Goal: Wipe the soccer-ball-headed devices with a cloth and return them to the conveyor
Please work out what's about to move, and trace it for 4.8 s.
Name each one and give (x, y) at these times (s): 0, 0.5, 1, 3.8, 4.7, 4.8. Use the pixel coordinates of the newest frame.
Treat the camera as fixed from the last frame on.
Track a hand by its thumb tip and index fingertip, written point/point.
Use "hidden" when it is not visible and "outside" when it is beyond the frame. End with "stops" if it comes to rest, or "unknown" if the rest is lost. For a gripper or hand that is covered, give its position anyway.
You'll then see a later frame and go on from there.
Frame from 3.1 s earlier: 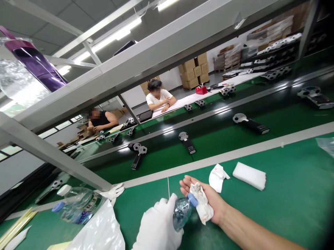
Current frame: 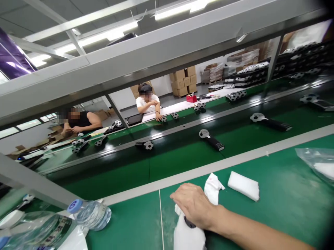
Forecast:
crumpled white wiping cloth: hidden hidden (181, 187) (209, 169) (190, 204) (186, 211)
soccer-ball-headed device with black handle: hidden (188, 223) (188, 218) (179, 159) stops
soccer-ball-headed device with black handle: (145, 145) (145, 145) (145, 145) (182, 157) (196, 229) (200, 249)

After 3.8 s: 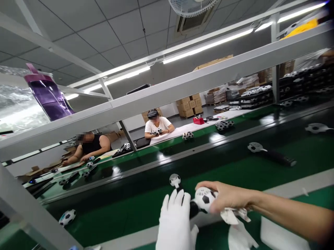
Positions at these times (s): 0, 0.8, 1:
crumpled white wiping cloth: (233, 215) outside outside
soccer-ball-headed device with black handle: (199, 203) outside outside
right hand: (214, 210)/(198, 194) outside outside

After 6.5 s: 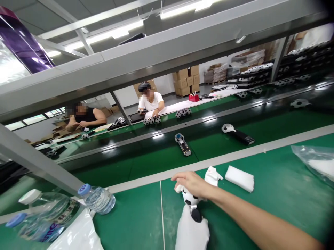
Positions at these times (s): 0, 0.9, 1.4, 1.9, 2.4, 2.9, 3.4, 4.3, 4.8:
crumpled white wiping cloth: (180, 188) (184, 188) (194, 176) (204, 191) (179, 194) (188, 185) (187, 187) (210, 206) (220, 220)
soccer-ball-headed device with black handle: (194, 206) (187, 213) (191, 209) (195, 205) (189, 212) (191, 207) (191, 208) (188, 206) (188, 206)
left hand: (204, 215)/(202, 211) (193, 207)/(201, 212) unknown
right hand: (179, 181)/(171, 183) (185, 176)/(178, 172) (187, 166)/(183, 165) (180, 171)/(176, 172) (180, 184)/(173, 182) (187, 175)/(180, 175) (184, 181)/(178, 181) (203, 184)/(199, 185) (228, 226)/(214, 218)

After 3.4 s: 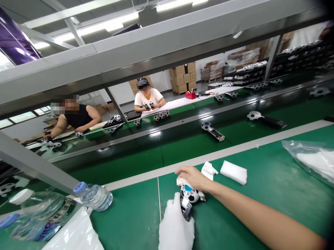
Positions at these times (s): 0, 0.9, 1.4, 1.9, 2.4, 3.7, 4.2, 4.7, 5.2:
crumpled white wiping cloth: (184, 183) (206, 199) (215, 212) (188, 184) (189, 204) (188, 191) (191, 208) (197, 190) (185, 206)
soccer-ball-headed device with black handle: (188, 202) (185, 200) (185, 201) (189, 203) (190, 205) (189, 205) (187, 202) (189, 201) (187, 213)
left hand: (189, 219)/(181, 196) (187, 218)/(181, 202) (187, 222)/(179, 198) (187, 215)/(186, 202) (189, 209)/(188, 199) (190, 215)/(187, 202) (189, 208)/(186, 201) (186, 213)/(187, 202) (186, 213)/(185, 208)
right hand: (181, 176)/(176, 177) (200, 178)/(196, 180) (223, 217)/(209, 210) (190, 182)/(188, 185) (190, 200)/(191, 206) (190, 183)/(191, 188) (192, 201)/(187, 207) (201, 187)/(197, 191) (194, 199)/(189, 203)

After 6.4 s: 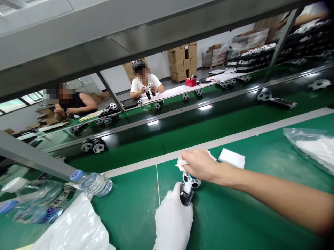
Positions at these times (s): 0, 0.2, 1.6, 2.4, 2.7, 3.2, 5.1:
crumpled white wiping cloth: (182, 163) (199, 165) (187, 195) (205, 171) (212, 181) (210, 193) hidden
soccer-ball-headed device with black handle: (188, 189) (183, 183) (186, 194) (190, 187) (188, 180) (179, 166) (184, 117)
soccer-ball-headed device with black handle: (99, 146) (99, 146) (99, 146) (99, 146) (99, 146) (99, 146) (139, 133)
left hand: (183, 198)/(183, 188) (182, 195)/(181, 186) (188, 197)/(182, 196) (183, 201)/(185, 188) (183, 199)/(181, 184) (180, 186)/(171, 178) (147, 133)/(135, 130)
right hand: (187, 165)/(186, 165) (198, 159)/(201, 160) (190, 185)/(185, 188) (204, 166)/(208, 167) (208, 177)/(210, 177) (202, 183)/(204, 188) unknown

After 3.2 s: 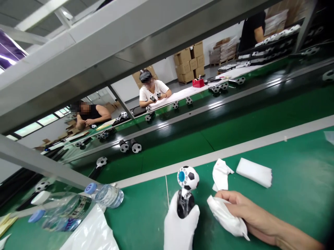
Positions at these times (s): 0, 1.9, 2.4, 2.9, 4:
crumpled white wiping cloth: (228, 217) hidden hidden (230, 196) (193, 199)
soccer-ball-headed device with black handle: (186, 192) (190, 130) stops
soccer-ball-headed device with black handle: (135, 146) (148, 140) (146, 144) (179, 198) hidden
left hand: (192, 205)/(182, 193) (156, 140)/(144, 138) (151, 139)/(147, 139) (156, 175)/(168, 177) unknown

